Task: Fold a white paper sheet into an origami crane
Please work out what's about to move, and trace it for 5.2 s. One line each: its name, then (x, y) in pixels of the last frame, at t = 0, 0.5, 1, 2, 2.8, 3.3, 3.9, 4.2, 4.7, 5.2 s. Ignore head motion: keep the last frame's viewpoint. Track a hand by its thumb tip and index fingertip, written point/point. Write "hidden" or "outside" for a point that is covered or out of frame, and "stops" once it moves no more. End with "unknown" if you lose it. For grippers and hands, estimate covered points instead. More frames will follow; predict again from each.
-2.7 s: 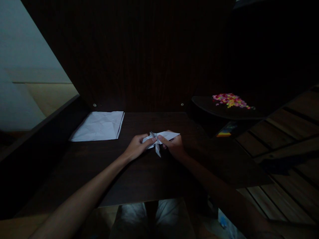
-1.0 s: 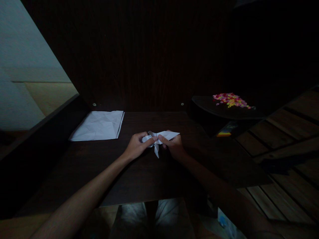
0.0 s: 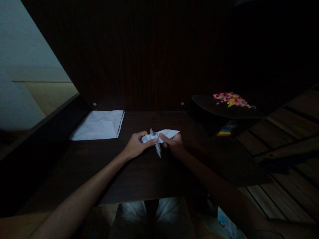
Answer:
left hand: (156, 141)/(149, 143) (157, 141)/(150, 144) (156, 142)/(149, 143) (155, 140)/(149, 144) (154, 144)/(147, 145) (153, 143)/(149, 144) (153, 145)/(148, 147) (153, 145)/(149, 147) (154, 142)/(150, 144) (151, 137)/(149, 140)

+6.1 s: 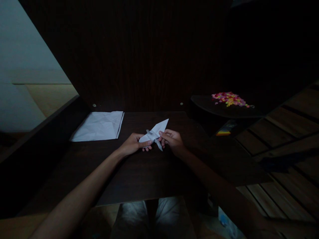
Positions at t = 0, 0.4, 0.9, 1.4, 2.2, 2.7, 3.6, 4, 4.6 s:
left hand: (153, 144)/(152, 146) (154, 143)/(150, 148) (154, 143)/(151, 147) (153, 143)/(150, 147) (153, 145)/(149, 149) (153, 143)/(149, 148) (150, 137)/(152, 139) (149, 138)/(149, 142) (145, 135)/(146, 135)
right hand: (159, 132)/(161, 138) (160, 132)/(161, 137) (160, 132)/(161, 137) (160, 132)/(160, 137) (160, 132)/(162, 138) (160, 132)/(162, 137) (156, 141)/(157, 135) (158, 140)/(155, 138) (154, 145)/(154, 136)

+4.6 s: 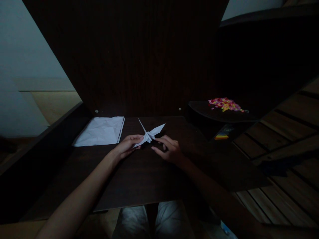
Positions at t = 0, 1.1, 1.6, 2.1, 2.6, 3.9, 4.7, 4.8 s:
white origami crane: (149, 136) (151, 138) (151, 138) (152, 140) (169, 118) (176, 118) stops
left hand: (145, 140)/(146, 140) (149, 142)/(150, 142) (146, 140)/(147, 141) (147, 138)/(147, 141) (142, 137)/(142, 141) (123, 132)/(119, 129) (118, 132)/(117, 133) (118, 132)/(117, 133)
right hand: (154, 149)/(154, 140) (156, 145)/(153, 145) (153, 151)/(157, 147) (158, 143)/(159, 146) (176, 117)/(177, 120) (159, 133)/(161, 139) (158, 138)/(162, 145) (159, 138)/(163, 146)

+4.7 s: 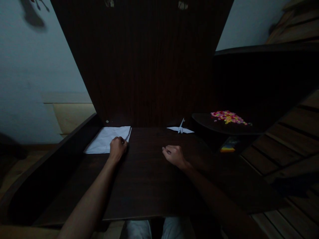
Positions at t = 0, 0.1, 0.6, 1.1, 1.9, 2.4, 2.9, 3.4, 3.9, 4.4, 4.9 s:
white paper sheet: (110, 139) (110, 140) (131, 131) (154, 144) (160, 144) (159, 148) (155, 154) (155, 146) (158, 159) (156, 155) (155, 155)
left hand: (125, 141)/(125, 142) (125, 141)/(125, 142) (143, 143)/(144, 144) (163, 157)/(164, 154) (145, 145)/(144, 144) (147, 148)/(147, 146) (148, 150)/(149, 145) (148, 149)/(147, 144) (143, 155)/(154, 152) (155, 159)/(154, 148) (156, 170)/(154, 146)
right hand: (164, 148)/(168, 156) (164, 148)/(168, 156) (160, 145)/(158, 143) (162, 145)/(162, 143) (169, 142)/(170, 140) (173, 136)/(160, 140) (155, 161)/(150, 150) (161, 151)/(164, 135) (165, 150)/(158, 150) (160, 155)/(159, 145) (161, 152)/(161, 147)

